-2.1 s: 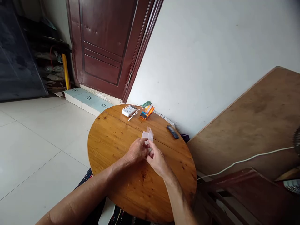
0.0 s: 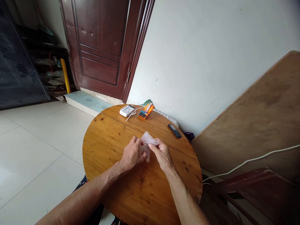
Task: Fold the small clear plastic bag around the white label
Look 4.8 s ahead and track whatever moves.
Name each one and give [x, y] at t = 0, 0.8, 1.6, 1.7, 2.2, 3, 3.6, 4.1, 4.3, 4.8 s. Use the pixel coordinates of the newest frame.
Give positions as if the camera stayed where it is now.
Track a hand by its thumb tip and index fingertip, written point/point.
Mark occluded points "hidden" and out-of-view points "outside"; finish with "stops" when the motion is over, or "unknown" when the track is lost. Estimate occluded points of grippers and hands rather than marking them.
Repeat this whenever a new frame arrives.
small clear plastic bag with white label: [147, 144] [145, 155] [145, 151] [144, 152] [145, 155] stops
left hand: [143, 152]/[143, 144] [141, 156]/[144, 150] [147, 149]/[144, 141] [146, 149]/[144, 141] [149, 151]/[146, 140] [146, 146]/[144, 141] [143, 153]/[145, 149] [144, 153]/[144, 147] [144, 153]/[143, 147] [141, 154]/[144, 148]
right hand: [149, 144]/[149, 143] [147, 157]/[146, 152] [144, 152]/[144, 144] [144, 152]/[144, 146] [151, 142]/[149, 150] [148, 145]/[144, 145] [148, 143]/[145, 144] [148, 146]/[146, 146] [149, 147]/[145, 147] [149, 150]/[145, 151]

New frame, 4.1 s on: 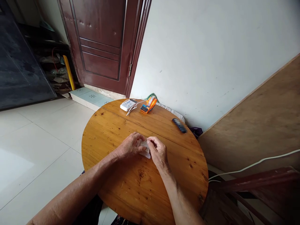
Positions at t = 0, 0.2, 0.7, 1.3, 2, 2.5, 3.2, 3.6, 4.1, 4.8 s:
left hand: [144, 147]/[144, 141] [144, 148]/[144, 142] [141, 149]/[144, 143] [140, 145]/[142, 133] [141, 144]/[143, 136] [141, 144]/[143, 136] [139, 141]/[141, 135] [139, 139]/[141, 135] [141, 144]/[142, 140] [141, 146]/[143, 138]
right hand: [149, 140]/[146, 141] [149, 142]/[145, 142] [149, 145]/[145, 146] [152, 145]/[148, 141] [149, 147]/[147, 148] [148, 149]/[146, 148] [155, 143]/[153, 142] [154, 143]/[150, 141] [153, 138]/[153, 135] [150, 137]/[150, 134]

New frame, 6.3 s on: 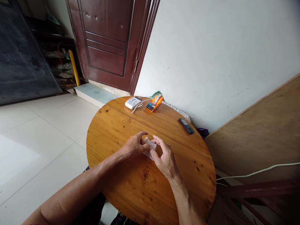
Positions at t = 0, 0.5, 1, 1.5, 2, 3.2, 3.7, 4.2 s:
left hand: [147, 146]/[147, 134] [147, 146]/[147, 135] [147, 145]/[148, 136] [147, 145]/[147, 136] [146, 145]/[147, 136] [144, 138]/[145, 134] [143, 139]/[145, 136] [146, 145]/[148, 140]
right hand: [152, 149]/[153, 137] [152, 149]/[151, 139] [155, 151]/[151, 149] [155, 151]/[150, 151] [158, 148]/[154, 145] [160, 146]/[159, 138] [158, 146]/[157, 139] [154, 144]/[150, 145]

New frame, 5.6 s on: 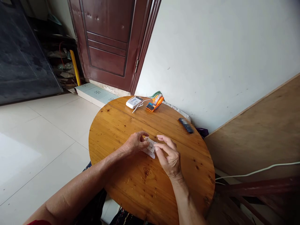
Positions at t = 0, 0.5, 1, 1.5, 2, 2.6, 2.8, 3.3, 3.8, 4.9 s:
left hand: [147, 143]/[148, 137] [146, 139]/[147, 136] [149, 141]/[149, 137] [148, 144]/[149, 136] [147, 144]/[149, 136] [149, 143]/[149, 137] [148, 143]/[149, 137] [142, 138]/[145, 135] [148, 139]/[148, 137] [138, 126]/[135, 127]
right hand: [158, 147]/[154, 147] [159, 145]/[154, 142] [156, 147]/[153, 146] [155, 147]/[151, 148] [153, 147]/[151, 150] [153, 146]/[149, 144] [157, 144]/[155, 141] [165, 143]/[163, 140] [157, 147]/[153, 146] [156, 147]/[155, 143]

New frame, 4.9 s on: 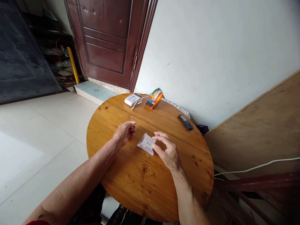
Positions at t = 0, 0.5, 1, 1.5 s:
small clear plastic bag with white label: [146, 144] [147, 144] [150, 146] [150, 148]
left hand: [136, 123]/[133, 124] [145, 134]/[144, 133] [147, 139]/[150, 136] [147, 142]/[149, 142]
right hand: [155, 143]/[153, 140] [153, 141]/[151, 140] [167, 136]/[165, 136] [172, 133]/[169, 132]

